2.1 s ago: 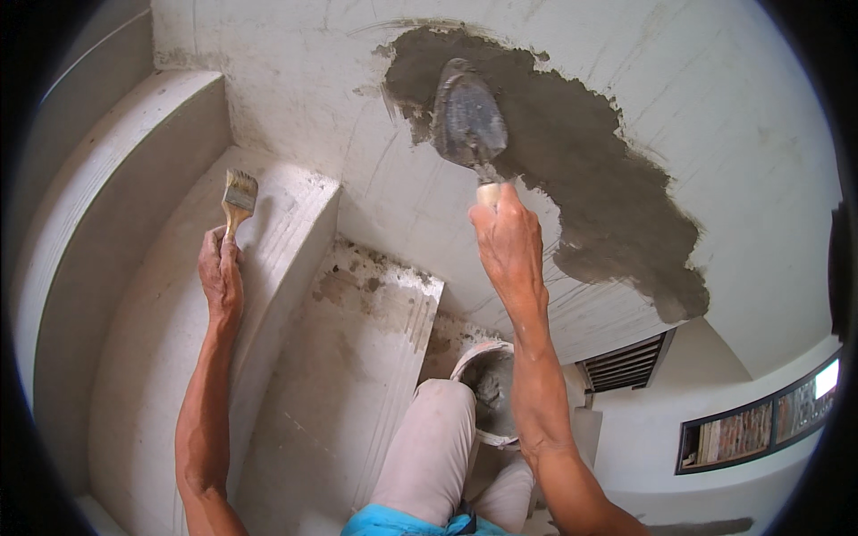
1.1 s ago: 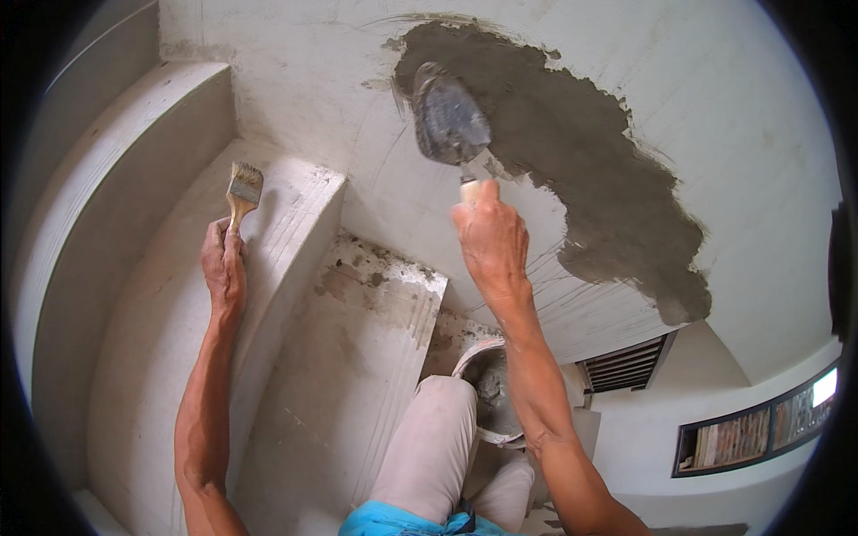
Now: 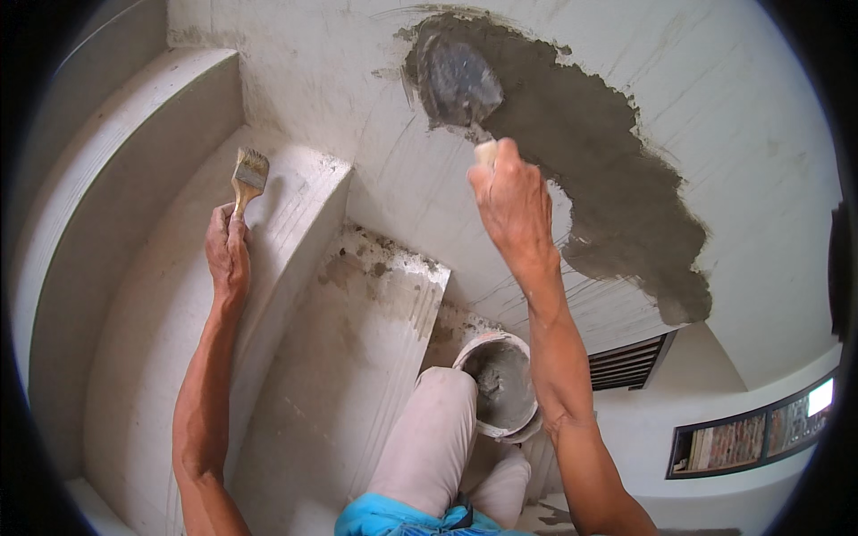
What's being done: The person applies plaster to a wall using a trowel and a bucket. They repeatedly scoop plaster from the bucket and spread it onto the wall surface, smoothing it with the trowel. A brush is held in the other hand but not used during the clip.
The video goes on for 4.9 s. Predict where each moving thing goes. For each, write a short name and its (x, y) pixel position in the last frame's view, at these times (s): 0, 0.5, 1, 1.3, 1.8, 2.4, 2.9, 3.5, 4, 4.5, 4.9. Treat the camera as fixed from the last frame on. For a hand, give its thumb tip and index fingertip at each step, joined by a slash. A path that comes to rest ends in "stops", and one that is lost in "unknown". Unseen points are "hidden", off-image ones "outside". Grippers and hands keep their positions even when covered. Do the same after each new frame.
metal trowel with wooden handle: (465, 98) (443, 109) (441, 122) (441, 132) (452, 127) (475, 169) (531, 337) (534, 404) (540, 406) stops
paintbrush with wooden handle: (247, 186) (247, 188) (248, 187) (250, 185) (249, 185) (252, 184) (238, 181) (267, 172) (484, 369) (472, 339) (460, 309)
left hand: (237, 214)/(243, 213) (236, 215)/(241, 214) (238, 214)/(244, 212) (239, 213)/(244, 211) (238, 212)/(243, 210) (239, 211)/(245, 210) (227, 208)/(232, 204) (247, 204)/(253, 198) (465, 360)/(476, 361) (485, 400)/(483, 398) (483, 406)/(479, 406)
right hand: (485, 167)/(498, 172) (467, 180)/(482, 180) (465, 191)/(478, 187) (464, 194)/(478, 191) (474, 186)/(488, 183) (493, 231)/(508, 226) (562, 380)/(571, 376) (553, 438)/(546, 437) (550, 444)/(542, 435) (543, 455)/(538, 445) (539, 451)/(537, 442)

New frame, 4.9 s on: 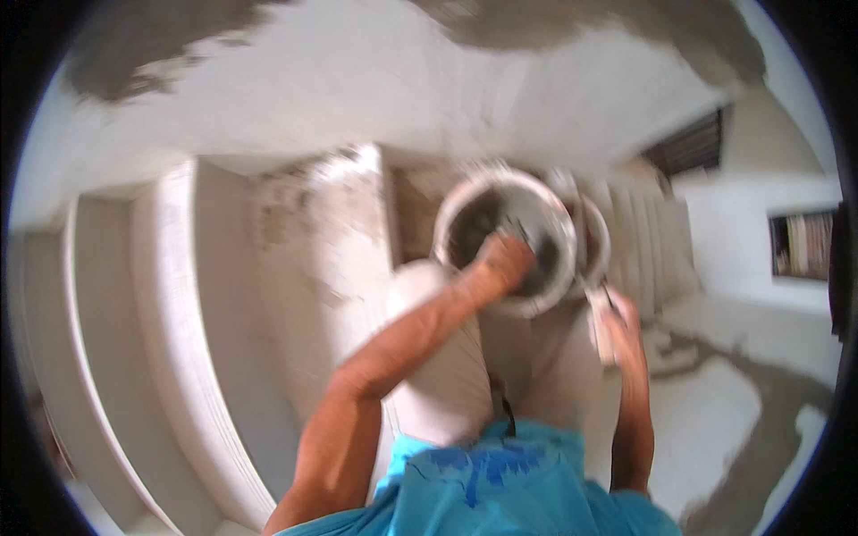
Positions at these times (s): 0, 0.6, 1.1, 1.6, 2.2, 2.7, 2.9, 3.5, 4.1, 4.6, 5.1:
metal trowel with wooden handle: (582, 255) (580, 245) (573, 249) (567, 246) (565, 244) (561, 246) (563, 245) (563, 247) (561, 247) (553, 249) (546, 246)
paintbrush with wooden handle: (353, 208) (271, 180) (114, 74) (115, 97) (74, 116) (99, 96) (90, 110) (97, 115) (68, 128) (85, 156) (115, 125)
left hand: (515, 267)/(513, 267) (248, 216)/(253, 198) (97, 135)/(113, 109) (101, 158)/(113, 133) (80, 170)/(66, 143) (85, 161)/(91, 122) (76, 177)/(84, 136) (82, 184)/(93, 137) (65, 195)/(65, 156) (86, 210)/(82, 177) (124, 177)/(110, 149)
right hand: (598, 311)/(594, 298) (608, 296)/(595, 282) (595, 304)/(583, 286) (589, 306)/(577, 292) (586, 308)/(573, 292) (578, 308)/(567, 292) (580, 308)/(570, 292) (580, 311)/(569, 294) (576, 312)/(565, 296) (570, 313)/(557, 293) (564, 311)/(551, 291)

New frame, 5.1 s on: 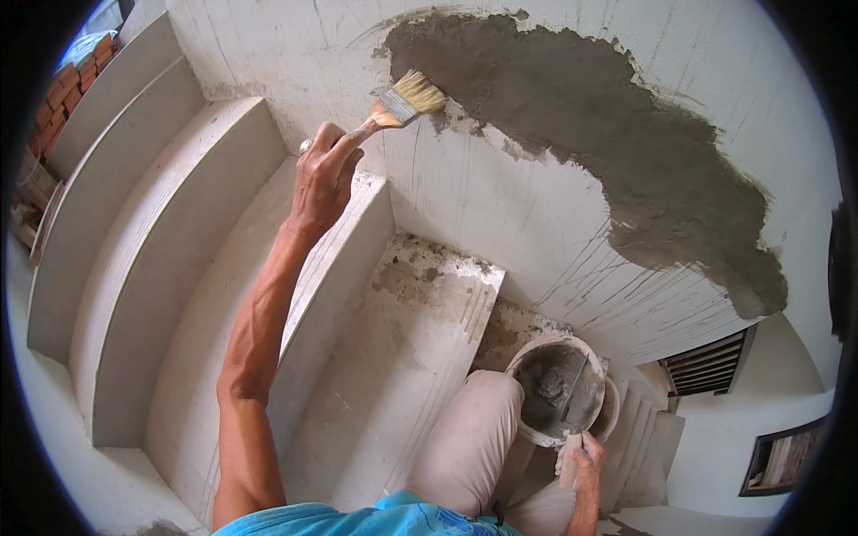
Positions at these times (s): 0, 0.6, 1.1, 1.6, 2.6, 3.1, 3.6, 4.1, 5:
paintbrush with wooden handle: (389, 111) (386, 117) (401, 113) (438, 110) (390, 81) (397, 73) (431, 59) (422, 45) (409, 50)
left hand: (358, 151)/(373, 123) (367, 164)/(371, 133) (390, 169)/(394, 133) (413, 162)/(429, 127) (370, 133)/(383, 101) (377, 125)/(393, 94) (397, 113)/(418, 76) (388, 99)/(417, 63) (384, 109)/(414, 65)

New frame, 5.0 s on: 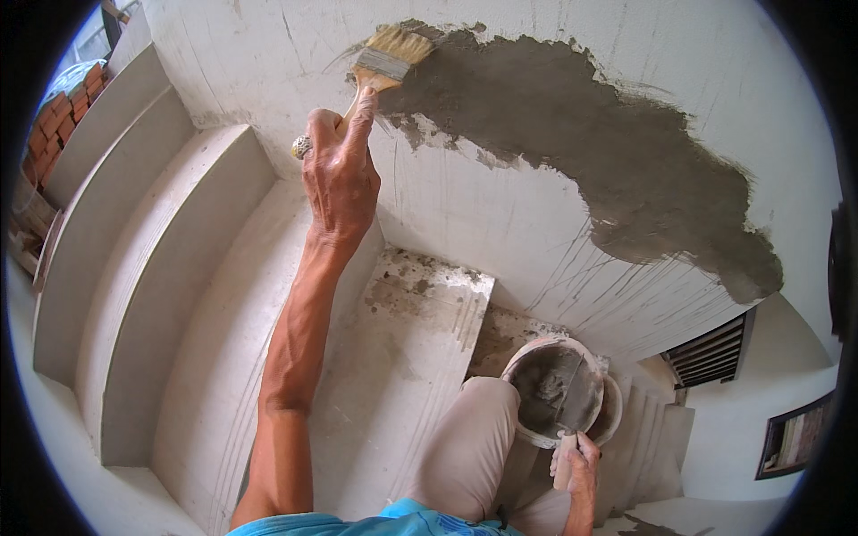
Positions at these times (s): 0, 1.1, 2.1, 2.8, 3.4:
paintbrush with wooden handle: (377, 74) (350, 68) (408, 165) (430, 132) (456, 166)
left hand: (359, 131)/(382, 88) (342, 123)/(353, 84) (389, 210)/(402, 179) (411, 188)/(428, 155) (429, 217)/(443, 183)

